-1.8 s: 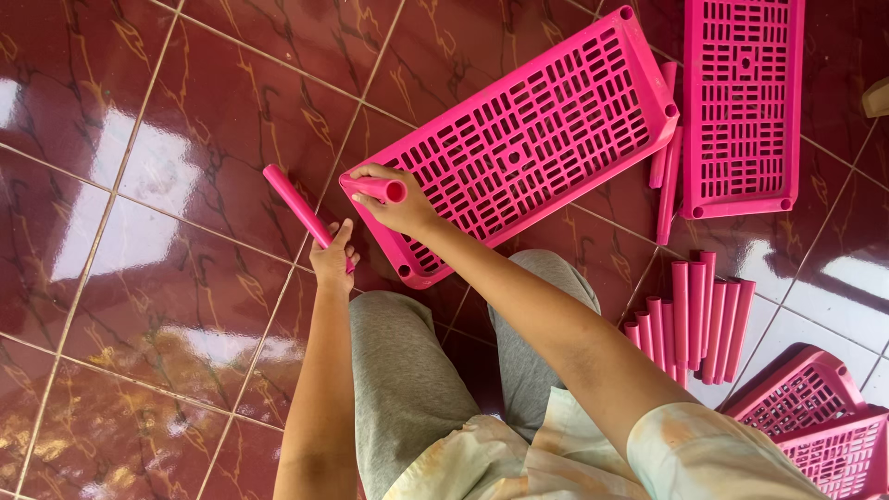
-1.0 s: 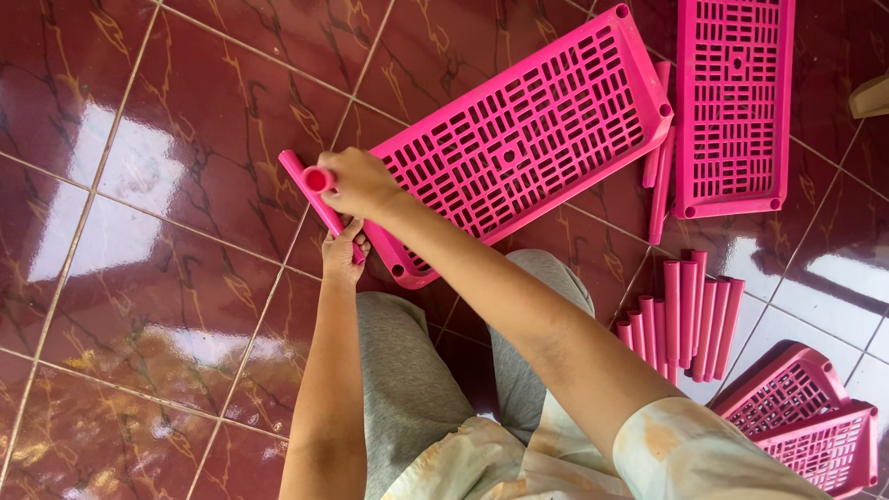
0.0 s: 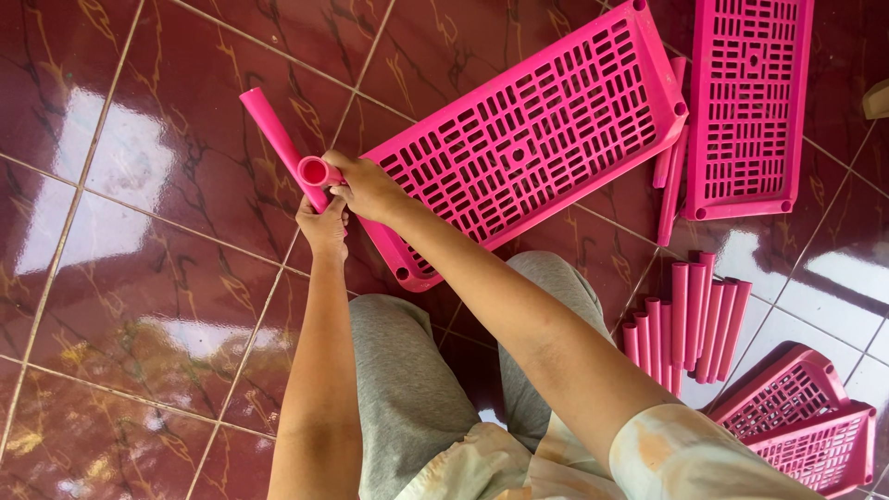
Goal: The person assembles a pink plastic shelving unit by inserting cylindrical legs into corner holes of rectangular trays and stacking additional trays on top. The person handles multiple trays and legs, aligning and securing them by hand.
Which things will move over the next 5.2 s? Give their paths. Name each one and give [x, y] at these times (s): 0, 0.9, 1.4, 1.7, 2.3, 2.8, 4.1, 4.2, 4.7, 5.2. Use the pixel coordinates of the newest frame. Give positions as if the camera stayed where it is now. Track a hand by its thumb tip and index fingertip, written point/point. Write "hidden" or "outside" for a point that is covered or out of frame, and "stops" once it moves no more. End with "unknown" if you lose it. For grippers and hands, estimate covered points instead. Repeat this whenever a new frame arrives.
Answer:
pink slotted plastic tray: [518, 154] [521, 159] [520, 154] [507, 151] [509, 153] [510, 155] [515, 169] [512, 170] [519, 187] [514, 178]
pink plastic tube leg: [325, 172] [318, 169] [340, 131] [351, 128] [306, 151] [304, 163] [315, 168] [339, 170] stops
pink plastic tube leg: [286, 150] [286, 170] [295, 178] [274, 182] [275, 178] [281, 186] [279, 180] [268, 188] [395, 280] [443, 271]
left hand: [346, 189]/[333, 194] [340, 194]/[331, 192] [340, 190]/[338, 185] [321, 186]/[317, 173] [325, 189]/[318, 183] [329, 195]/[323, 191] [330, 197]/[326, 191] [322, 210]/[320, 206] [374, 297]/[367, 283] [385, 275]/[376, 266]
right hand: [329, 189]/[326, 170] [331, 187]/[321, 173] [335, 177]/[330, 158] [324, 176]/[323, 157] [315, 183]/[317, 166] [322, 190]/[316, 168] [325, 189]/[328, 169] [331, 193]/[330, 145] [367, 322]/[357, 295] [413, 277]/[413, 261]

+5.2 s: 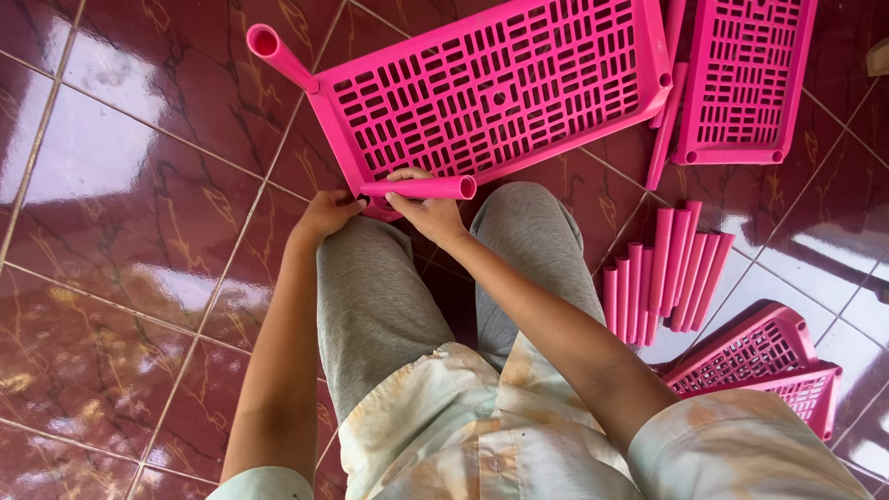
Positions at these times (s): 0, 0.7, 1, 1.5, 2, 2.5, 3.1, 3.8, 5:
pink slotted plastic tray: [499, 99] [503, 85] [505, 85] [501, 84] [508, 85] [509, 82] [507, 66] [505, 71] [514, 82]
pink plastic tube leg: [285, 62] [285, 62] [285, 62] [285, 62] [285, 62] [285, 62] [285, 62] outside [276, 23]
pink plastic tube leg: [417, 187] [410, 183] [396, 186] [357, 186] [348, 185] [347, 189] [331, 138] stops
left hand: [365, 203]/[357, 196] [347, 178]/[349, 166] [350, 179]/[349, 168] [353, 185]/[350, 167] [359, 186]/[354, 180] [356, 190]/[349, 182] [323, 110]/[287, 73] [312, 65]/[306, 73] [324, 85]/[318, 96]
right hand: [388, 196]/[390, 180] [382, 189]/[384, 174] [366, 193]/[366, 180] [351, 193]/[352, 183] [357, 193]/[356, 180] [360, 190]/[354, 175] [324, 95]/[319, 27] [299, 54]/[300, 25] [280, 68]/[297, 64]

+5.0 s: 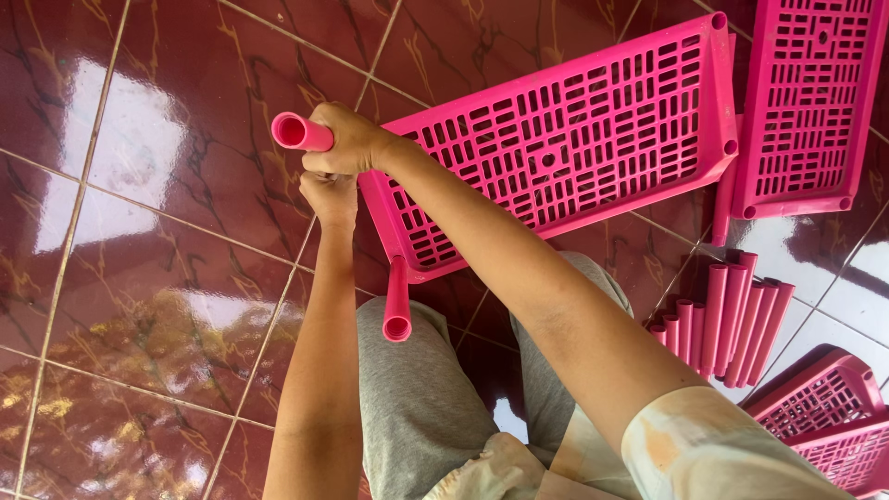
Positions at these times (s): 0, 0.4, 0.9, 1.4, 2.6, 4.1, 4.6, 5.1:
pink slotted plastic tray: [547, 160] [547, 165] [545, 177] [548, 177] [512, 178] [423, 177] [438, 178] [433, 175]
pink plastic tube leg: [311, 136] [316, 153] [319, 149] [329, 136] [292, 122] stops
pink plastic tube leg: [731, 76] [731, 76] [731, 76] [731, 76] [731, 76] [695, 123] [716, 156] [696, 188]
left hand: [350, 161]/[345, 172] [351, 152]/[326, 147] [360, 163]/[354, 160] [361, 164]/[355, 163] [308, 239]/[324, 240] [525, 220]/[515, 182] [573, 232]/[572, 199] [569, 229]/[564, 198]
right hand: [312, 164]/[328, 160] [301, 150]/[324, 157] [317, 159]/[333, 154] [321, 163]/[337, 160] [604, 206]/[633, 175] [650, 186]/[668, 163] [630, 180]/[631, 171] [600, 201]/[615, 186]

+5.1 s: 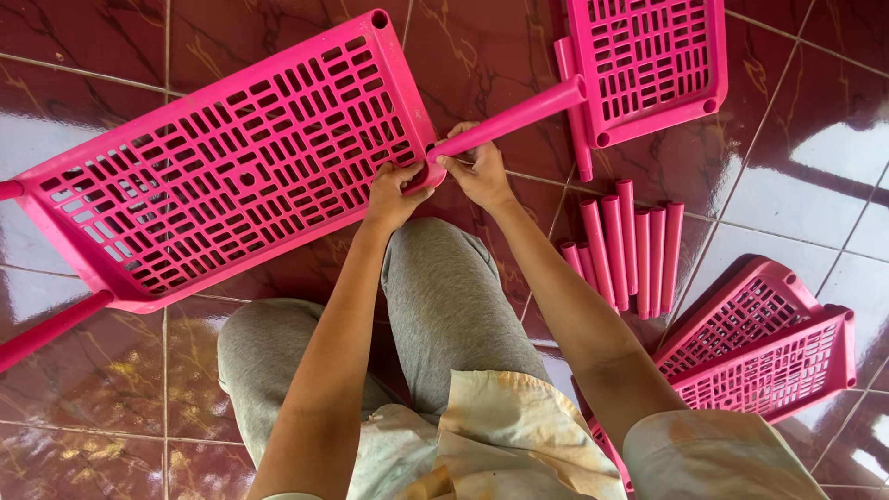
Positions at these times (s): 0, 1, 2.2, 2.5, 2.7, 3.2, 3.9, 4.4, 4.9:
pink slotted plastic tray: [247, 179] [244, 182] [243, 179] [246, 173] [248, 174] [246, 176] [229, 179] [229, 179] [208, 193]
pink plastic tube leg: [507, 121] [445, 163] [393, 170] stops
pink plastic tube leg: [574, 112] [574, 112] [574, 112] [574, 112] [577, 100] [559, 121] outside [427, 1] outside
left hand: [432, 193]/[420, 161] [429, 196]/[420, 165] [423, 186]/[417, 165] [420, 178]/[419, 161] [420, 176]/[419, 160] [414, 174]/[416, 162] [399, 86]/[374, 48] [359, 89]/[327, 41] [346, 83]/[308, 22]
right hand: [440, 158]/[452, 137] [424, 162]/[427, 144] [507, 126]/[519, 73] [516, 127]/[536, 84] [533, 115]/[559, 64] [527, 105]/[549, 71] outside [370, 61]/[377, 48] [349, 33]/[358, 10]

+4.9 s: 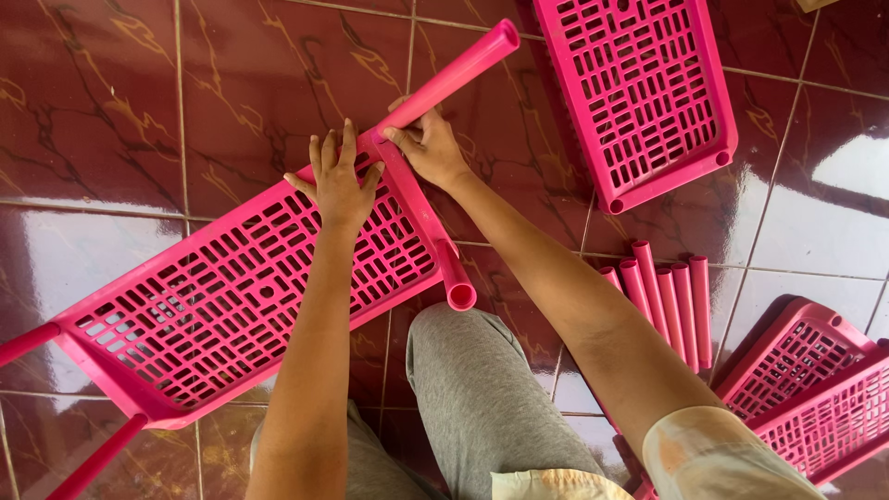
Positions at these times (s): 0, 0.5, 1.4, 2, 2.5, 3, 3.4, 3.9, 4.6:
pink plastic tube leg: [444, 83] [403, 95] [361, 129] [358, 117] [369, 125] [370, 123] [358, 125] [365, 124] [372, 125]
left hand: [382, 170]/[347, 122] [383, 170]/[348, 123] [378, 167]/[356, 134] [382, 165]/[353, 124] [379, 168]/[355, 130] stops
right hand: [386, 131]/[393, 109] [379, 141]/[381, 115] [376, 140]/[376, 124] [382, 146]/[372, 128] [374, 143]/[374, 122] [351, 136]/[368, 142] [344, 106]/[365, 137] [348, 143]/[357, 139] [348, 115]/[351, 115]

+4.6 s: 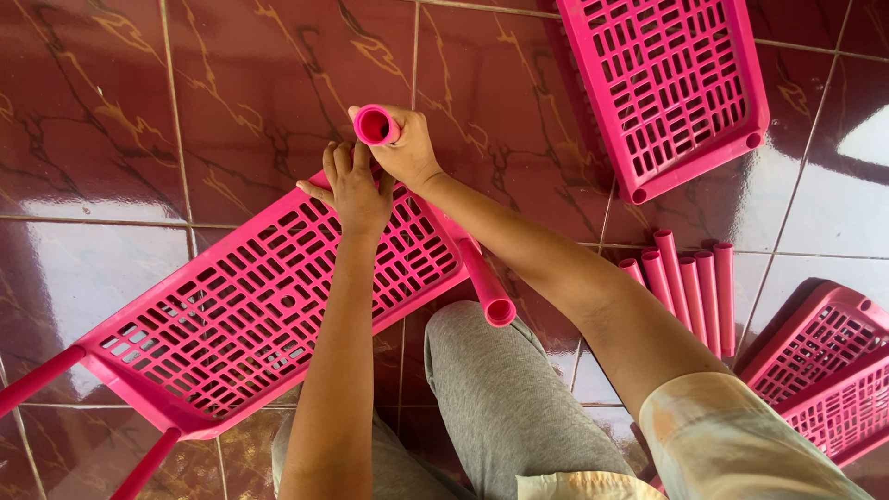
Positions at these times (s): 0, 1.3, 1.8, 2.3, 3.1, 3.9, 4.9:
pink slotted plastic tray: [288, 301] [310, 316] [316, 330] [348, 339] [363, 410] [363, 410] [314, 432]
pink slotted plastic tray: [661, 56] [661, 56] [652, 43] [697, 48] [759, 40] [163, 486] [81, 412]
pink plastic tube leg: [486, 283] [486, 283] [486, 283] [486, 283] [486, 283] hidden [478, 299]
pink plastic tube leg: [379, 129] [436, 148] stops
left hand: [392, 173]/[366, 137] [450, 232]/[422, 191] [472, 271]/[462, 242] [482, 284]/[473, 261] [553, 316]/[550, 279] [495, 423]/[441, 349] [243, 466]/[222, 393]
right hand: [355, 119]/[357, 119] [569, 165]/[630, 118] [604, 219]/[643, 180] [652, 206]/[704, 175] [778, 257]/[807, 230] outside [477, 315]/[475, 293]

